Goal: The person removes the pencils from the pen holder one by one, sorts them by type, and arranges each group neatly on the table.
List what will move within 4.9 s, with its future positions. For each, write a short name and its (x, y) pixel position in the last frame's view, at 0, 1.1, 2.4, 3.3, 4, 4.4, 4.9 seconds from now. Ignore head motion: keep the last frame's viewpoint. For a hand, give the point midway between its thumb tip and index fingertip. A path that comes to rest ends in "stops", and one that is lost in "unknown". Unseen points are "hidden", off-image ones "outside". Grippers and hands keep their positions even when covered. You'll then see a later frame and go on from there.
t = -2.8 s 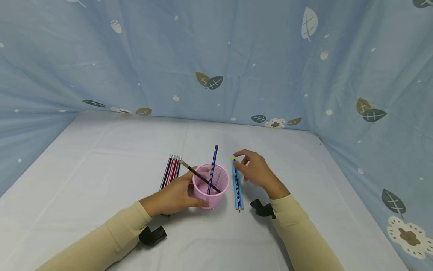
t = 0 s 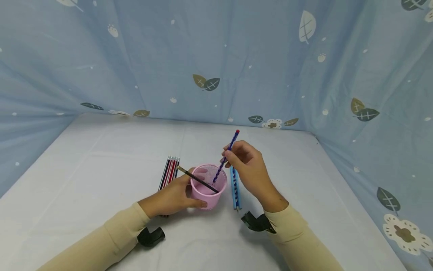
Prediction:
dark blue patterned pencil: (226, 156) (243, 155) (240, 177) (243, 184) (241, 192) stops
right hand: (224, 153) (242, 139) (237, 164) (235, 167) (235, 163) (229, 157) (213, 168)

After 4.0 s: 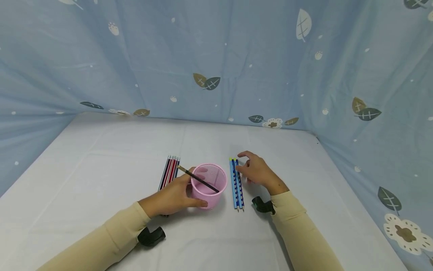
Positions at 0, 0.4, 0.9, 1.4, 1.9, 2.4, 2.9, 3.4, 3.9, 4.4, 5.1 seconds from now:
black pencil with gold end: (198, 178) (198, 178) (198, 178) (198, 179) (198, 179) (198, 182) (200, 181) (211, 166) (230, 154) (247, 160) (244, 186)
right hand: (235, 162) (229, 156) (213, 167) (198, 180) (196, 182) (195, 185) (197, 185) (208, 171) (227, 158) (245, 150) (239, 174)

